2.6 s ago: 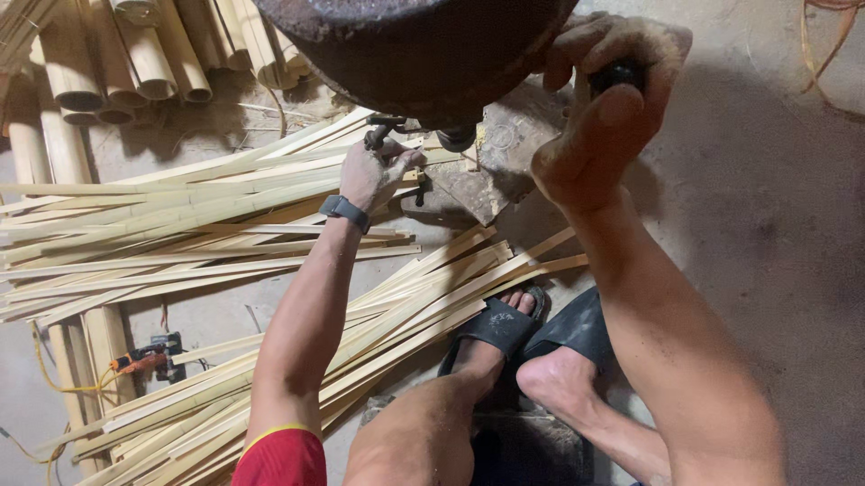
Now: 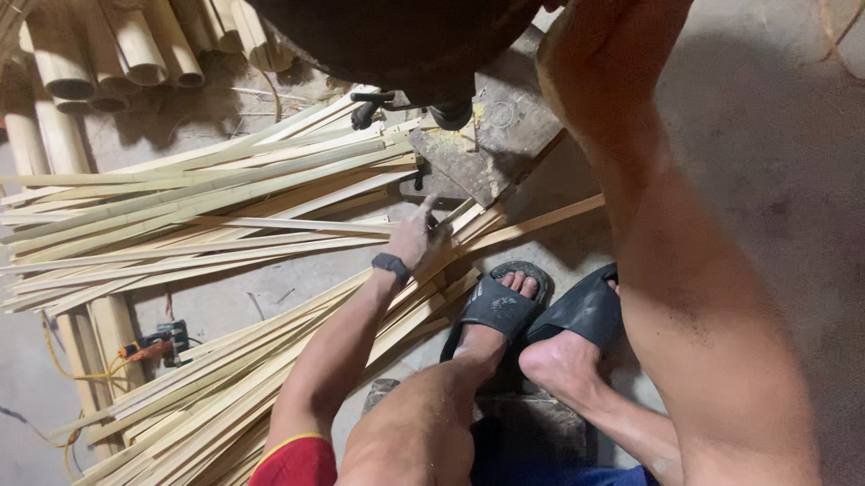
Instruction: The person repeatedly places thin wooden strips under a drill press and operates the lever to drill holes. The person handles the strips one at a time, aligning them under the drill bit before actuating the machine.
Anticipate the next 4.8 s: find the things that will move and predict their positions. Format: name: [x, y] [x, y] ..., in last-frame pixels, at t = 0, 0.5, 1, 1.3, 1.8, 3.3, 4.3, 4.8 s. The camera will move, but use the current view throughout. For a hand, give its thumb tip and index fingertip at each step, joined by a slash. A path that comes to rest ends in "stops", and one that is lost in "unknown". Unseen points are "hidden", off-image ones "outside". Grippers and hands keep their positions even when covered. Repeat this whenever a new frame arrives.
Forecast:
thin bamboo strip: [288, 337] [259, 277] [234, 202] [235, 200] [240, 199] [201, 199] hidden hidden
thin bamboo strip: hidden hidden hidden hidden hidden hidden [224, 231] [234, 194]
left hand: [439, 225]/[440, 209] [366, 242]/[367, 228] [345, 181]/[341, 168] [355, 170]/[349, 160] [361, 166]/[363, 153] [393, 221]/[399, 205] [366, 197]/[373, 182] [387, 163]/[391, 151]

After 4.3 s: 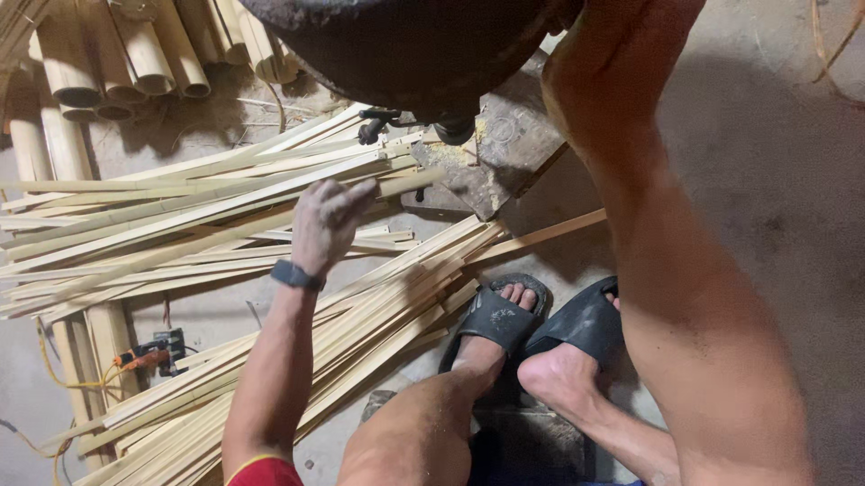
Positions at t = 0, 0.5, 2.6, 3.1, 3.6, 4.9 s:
thin bamboo strip: [230, 235] [240, 198] [213, 190] hidden hidden hidden
thin bamboo strip: hidden hidden hidden [282, 318] [233, 225] [239, 199]
left hand: [371, 203]/[377, 188] [391, 170]/[395, 158] [370, 162]/[373, 152] [416, 240]/[427, 228] [402, 191]/[402, 180] [419, 162]/[413, 157]

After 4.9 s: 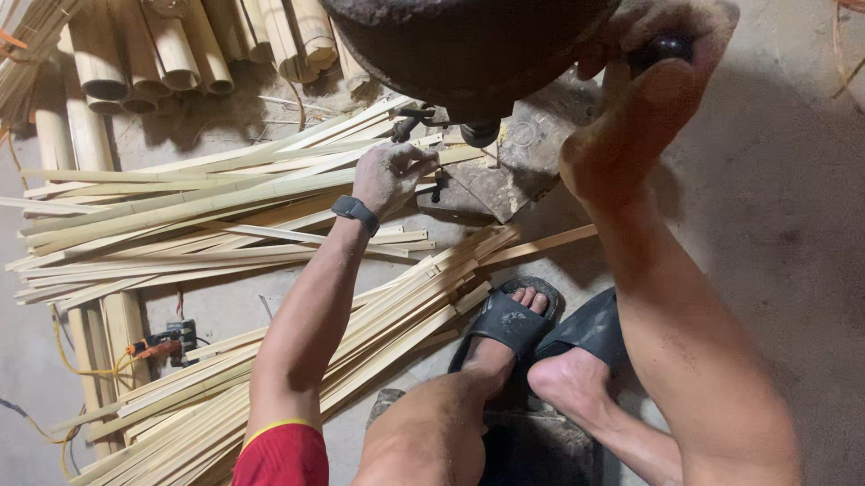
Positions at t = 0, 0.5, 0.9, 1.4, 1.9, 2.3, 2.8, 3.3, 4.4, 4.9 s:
drill press lever with black ball knob: [661, 51] [648, 91] hidden hidden hidden hidden hidden hidden [660, 40] hidden
thin bamboo strip: [257, 194] [259, 195] [234, 210] hidden hidden hidden hidden hidden hidden hidden
thin bamboo strip: hidden hidden hidden hidden [291, 323] [268, 220] [263, 179] [258, 172] [257, 179] hidden
left hand: [435, 163]/[429, 158] [435, 161]/[430, 156] [394, 171]/[394, 160] [465, 259]/[459, 256] [441, 251]/[452, 236] [417, 193]/[418, 181] [423, 156]/[423, 151] [426, 148]/[422, 141] [428, 149]/[423, 144] [384, 208]/[383, 196]
right hand: [657, 89]/[632, 41] [662, 127]/[625, 68] outside outside outside outside [663, 12]/outside [674, 48]/[650, 1] [678, 75]/[646, 29] unknown

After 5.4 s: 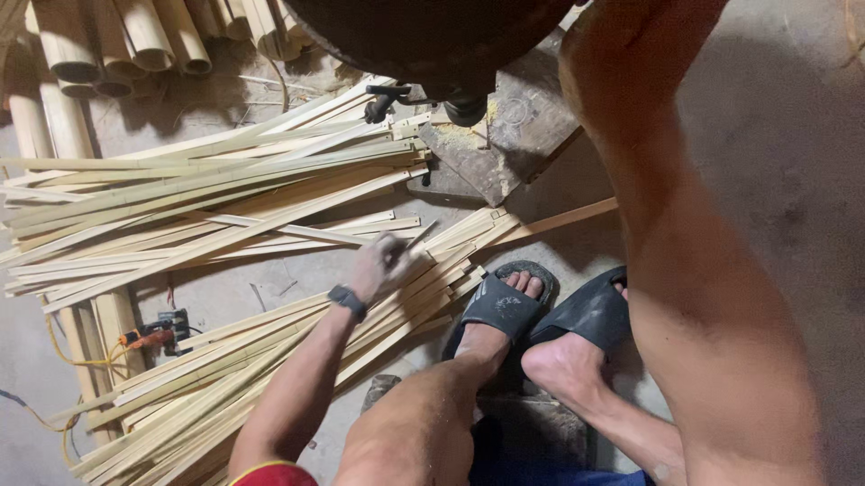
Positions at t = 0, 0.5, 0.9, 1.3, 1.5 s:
thin bamboo strip: [264, 358] [231, 229] [244, 181] stops
left hand: [405, 254]/[404, 249] [403, 185]/[403, 175] [422, 143]/[420, 137] [428, 140]/[417, 130] [429, 141]/[423, 139]
right hand: outside outside outside outside [654, 58]/[625, 5]

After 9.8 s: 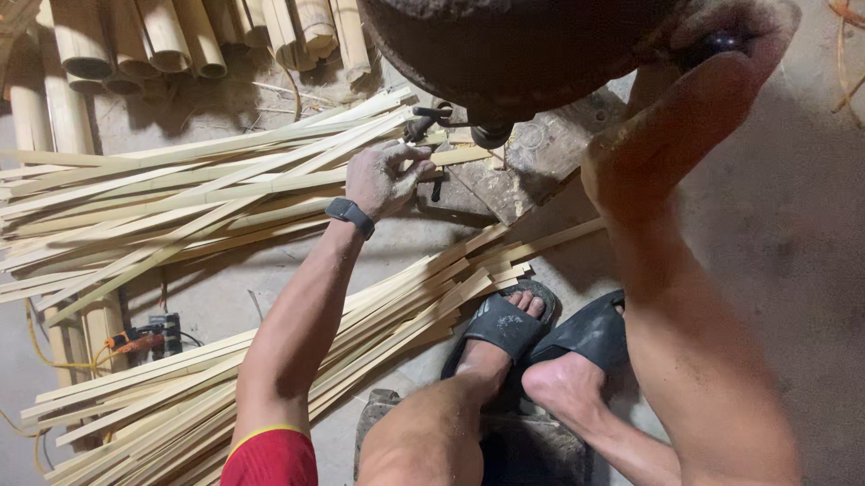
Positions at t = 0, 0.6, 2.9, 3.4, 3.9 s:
drill press lever with black ball knob: [712, 47] [691, 92] hidden hidden hidden
thin bamboo strip: hidden hidden [262, 347] [259, 191] [258, 177]
left hand: [431, 166]/[426, 155] [431, 166]/[425, 155] [413, 241]/[420, 228] [448, 163]/[443, 155] [452, 156]/[445, 149]
right hand: [712, 105]/[686, 34] [698, 137]/[677, 69] unknown

